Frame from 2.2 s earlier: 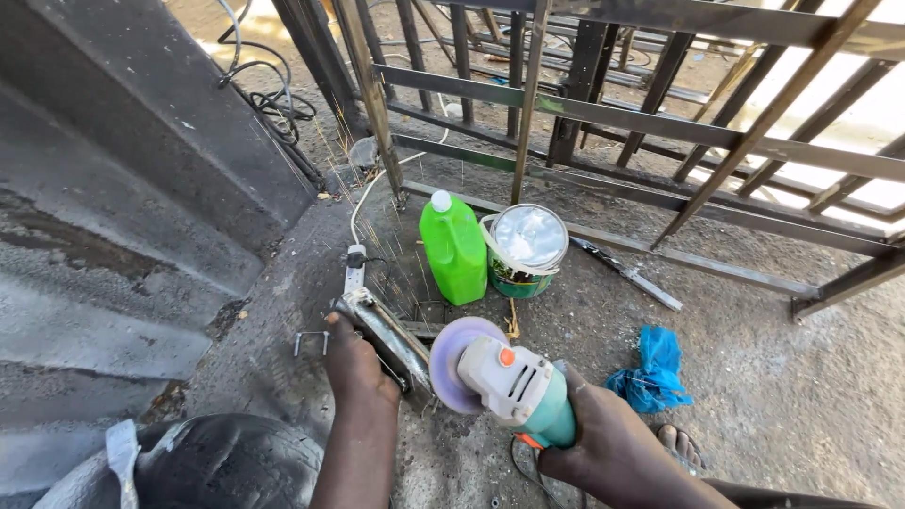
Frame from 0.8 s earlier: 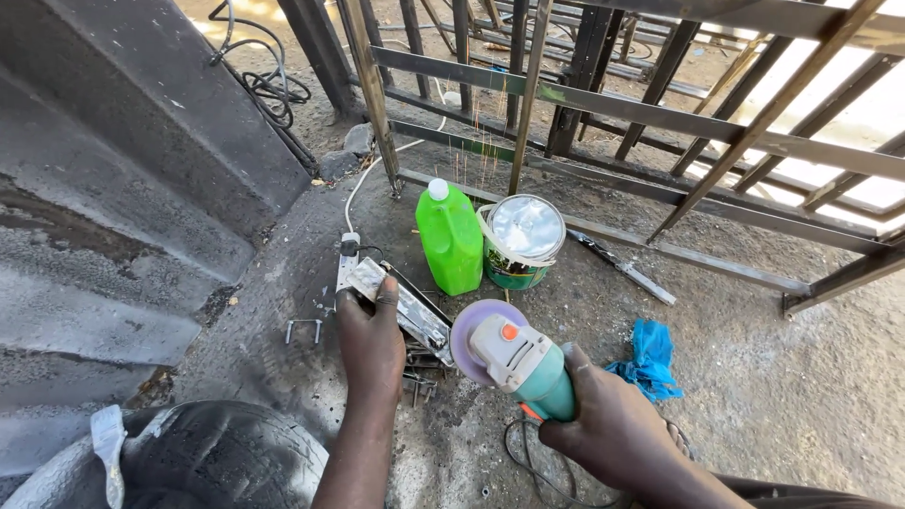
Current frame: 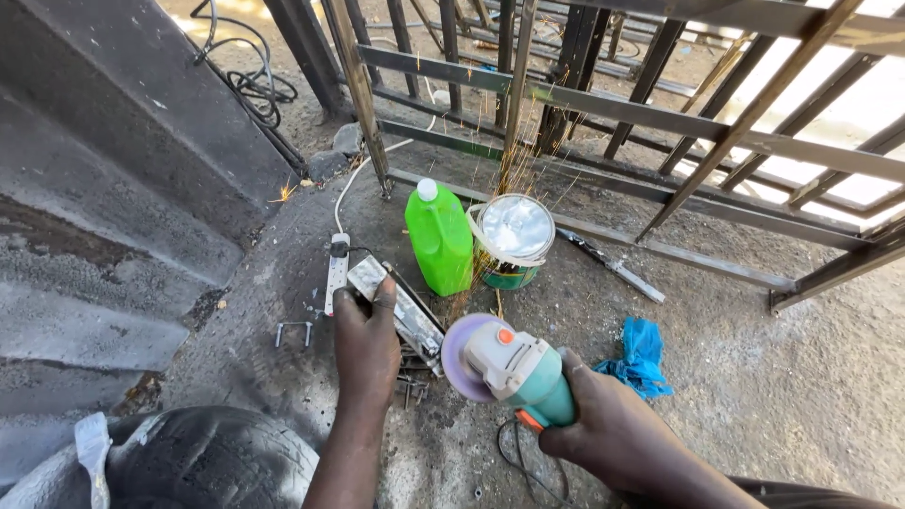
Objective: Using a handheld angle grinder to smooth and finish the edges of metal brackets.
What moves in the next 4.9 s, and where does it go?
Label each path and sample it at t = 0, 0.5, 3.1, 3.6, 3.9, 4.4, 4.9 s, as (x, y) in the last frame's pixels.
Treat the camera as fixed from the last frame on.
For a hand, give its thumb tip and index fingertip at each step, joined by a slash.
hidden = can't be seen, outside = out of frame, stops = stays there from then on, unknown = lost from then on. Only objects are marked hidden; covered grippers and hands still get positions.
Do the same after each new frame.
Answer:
teal and grey angle grinder: (509, 368) (503, 377) (561, 355) (551, 344) (503, 348) (493, 369) (500, 357)
welded metal bracket: hidden hidden (370, 377) (387, 361) (413, 343) (406, 348) (434, 368)
left hand: (389, 279)/(340, 289) (394, 278)/(343, 286) (363, 387)/(368, 379) (346, 331)/(381, 326) (362, 294)/(397, 297) (368, 290)/(410, 306) (409, 292)/(443, 320)
right hand: (542, 440)/(553, 391) (545, 451)/(554, 357) (561, 399)/(555, 386) (551, 404)/(537, 366) (506, 406)/(504, 365) (507, 432)/(496, 371) (497, 434)/(497, 366)

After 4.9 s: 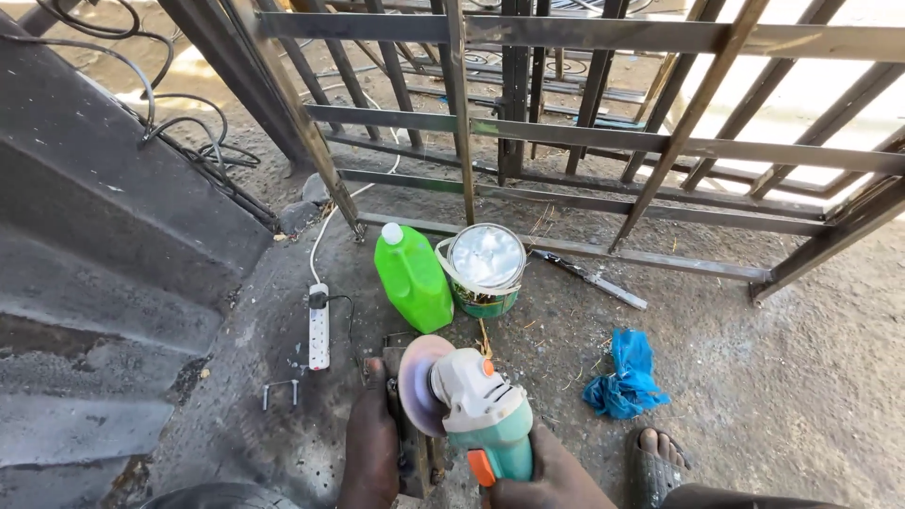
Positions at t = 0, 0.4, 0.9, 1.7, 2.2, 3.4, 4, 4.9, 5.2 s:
teal and grey angle grinder: (478, 407) (479, 416) (491, 412) (495, 414) (493, 415) (510, 362) (508, 366) (512, 367) (488, 419)
welded metal bracket: (410, 431) (395, 418) (401, 421) (397, 423) (394, 425) (428, 464) (427, 462) (417, 428) (402, 422)
left hand: (373, 358)/(416, 377) (356, 360)/(399, 371) (368, 362)/(378, 372) (359, 361)/(356, 375) (364, 356)/(393, 407) (417, 376)/(449, 406) (418, 377)/(453, 409) (386, 363)/(430, 396) (365, 360)/(413, 386)
right hand: (482, 492)/(477, 415) (486, 493)/(481, 437) (506, 470)/(491, 443) (516, 467)/(501, 441) (521, 460)/(515, 446) (536, 443)/(537, 382) (540, 445)/(553, 402) (534, 443)/(527, 379) (524, 498)/(505, 418)

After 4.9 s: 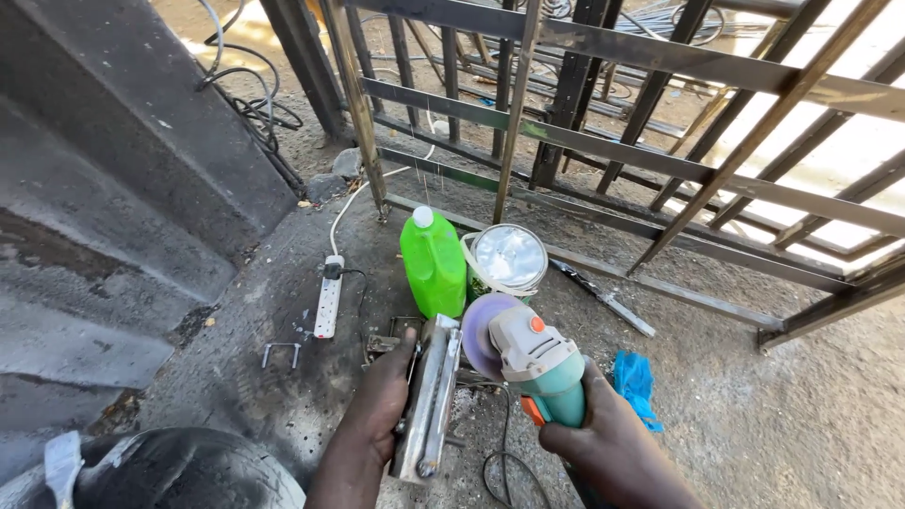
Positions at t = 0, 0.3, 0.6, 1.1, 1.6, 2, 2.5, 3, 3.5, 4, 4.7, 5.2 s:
teal and grey angle grinder: (532, 355) (500, 400) (491, 427) (482, 453) (502, 381) (491, 400) (488, 403) (495, 389) (492, 396) (494, 400) (494, 389) (492, 399)
welded metal bracket: (428, 397) (415, 388) (395, 374) (379, 368) (415, 375) (408, 381) (407, 370) (415, 380) (411, 377) (408, 376) (407, 371) (401, 371)
left hand: (409, 329)/(444, 370) (390, 323)/(430, 357) (360, 317)/(379, 331) (338, 314)/(367, 336) (391, 335)/(426, 347) (384, 333)/(376, 343) (382, 332)/(410, 340) (390, 336)/(420, 341) (388, 333)/(417, 338) (382, 328)/(405, 331) (375, 334)/(407, 338) (376, 337)/(401, 340)
right hand: (544, 429)/(543, 370) (526, 479)/(515, 403) (526, 503)/(541, 400) (543, 421)/(546, 448) (524, 463)/(509, 390) (520, 476)/(500, 402) (520, 480)/(492, 406) (514, 472)/(499, 398) (503, 473)/(499, 397) (507, 472)/(501, 397) (511, 466)/(497, 404) (510, 468)/(500, 391)

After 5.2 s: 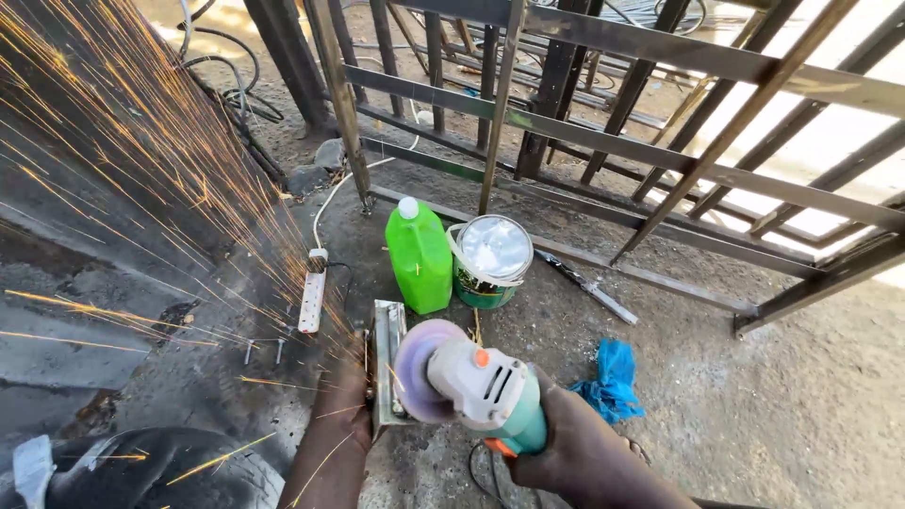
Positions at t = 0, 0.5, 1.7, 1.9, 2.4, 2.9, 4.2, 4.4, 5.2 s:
teal and grey angle grinder: (481, 389) (478, 390) (516, 386) (511, 385) (516, 382) (518, 382) (510, 373) (502, 385) (506, 373)
welded metal bracket: (389, 363) (391, 364) (407, 371) (401, 372) (400, 383) (403, 388) (421, 388) (412, 376) (411, 384)
left hand: (363, 329)/(388, 332) (364, 331)/(389, 337) (379, 310)/(413, 349) (378, 308)/(413, 345) (392, 314)/(423, 341) (397, 318)/(420, 359) (398, 318)/(427, 339) (383, 317)/(417, 337) (388, 316)/(428, 334)
right hand: (500, 456)/(489, 381) (506, 465)/(489, 382) (534, 431)/(491, 421) (534, 425)/(506, 447) (538, 425)/(514, 417) (538, 430)/(522, 424) (520, 435)/(511, 398) (518, 440)/(509, 407) (517, 450)/(499, 388)

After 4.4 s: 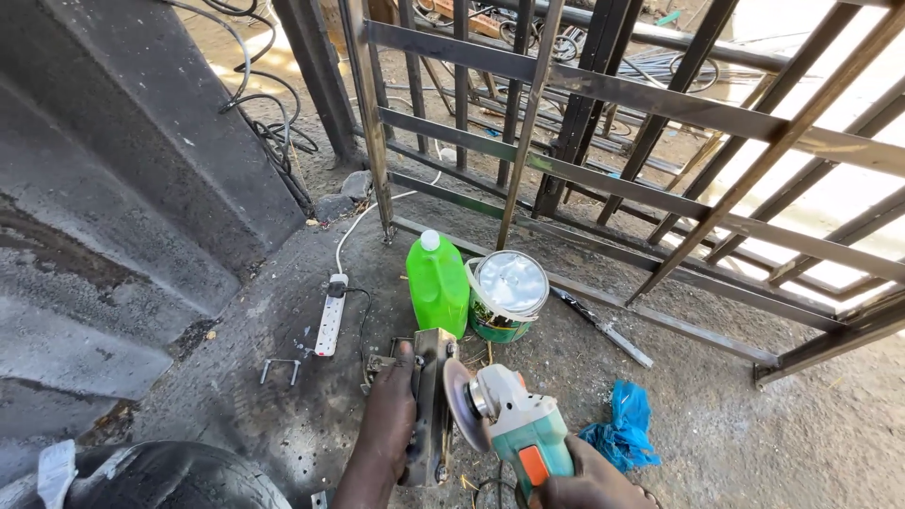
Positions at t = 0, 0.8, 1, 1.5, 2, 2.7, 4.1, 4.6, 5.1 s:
teal and grey angle grinder: (518, 421) (523, 408) (522, 407) (511, 413) (513, 414) (508, 422) (548, 367) (558, 352) (548, 368)
welded metal bracket: (430, 406) (429, 414) (440, 438) (443, 429) (431, 409) (399, 391) (465, 402) (468, 411) (472, 395)
left hand: (405, 346)/(436, 367) (410, 345)/(446, 365) (432, 359)/(464, 398) (430, 350)/(463, 389) (408, 350)/(444, 369) (363, 337)/(390, 348) (426, 355)/(439, 356) (439, 357)/(454, 364) (414, 360)/(415, 352)
right hand: (532, 478)/(523, 444) (533, 486)/(515, 424) (536, 485)/(528, 441) (519, 493)/(517, 398) (529, 496)/(514, 437) (526, 503)/(521, 414) (556, 442)/(567, 388) (564, 432)/(578, 388) (558, 445)/(567, 399)

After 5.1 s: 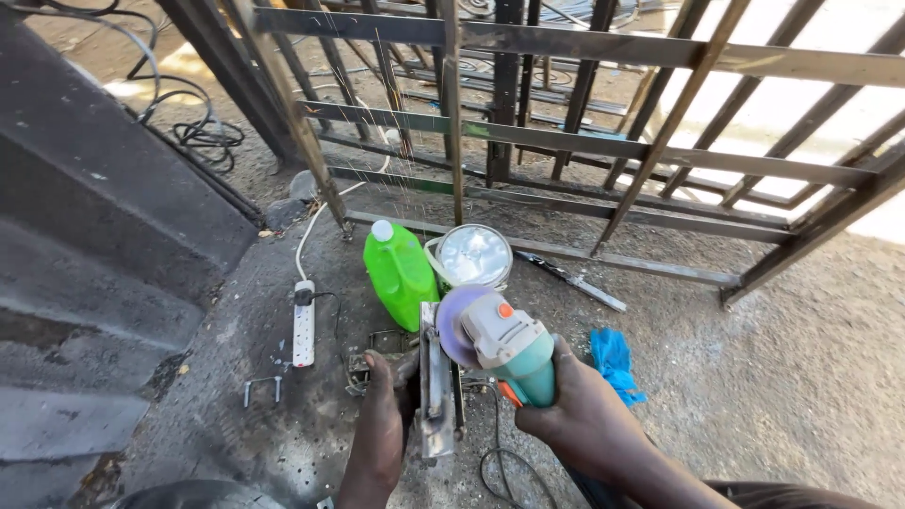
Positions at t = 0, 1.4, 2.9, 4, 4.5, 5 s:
teal and grey angle grinder: (503, 342) (485, 418) (484, 399) (515, 328) (490, 370) (491, 357)
welded metal bracket: (438, 382) (359, 343) (379, 348) (455, 393) (437, 409) (442, 407)
left hand: (367, 362)/(378, 349) (282, 365)/(313, 325) (288, 362)/(356, 323) (443, 430)/(446, 376) (433, 411)/(441, 369) (435, 408)/(449, 379)
right hand: (523, 417)/(528, 368) (528, 499)/(514, 435) (516, 475)/(495, 400) (529, 403)/(531, 348) (526, 447)/(508, 369) (524, 437)/(508, 370)

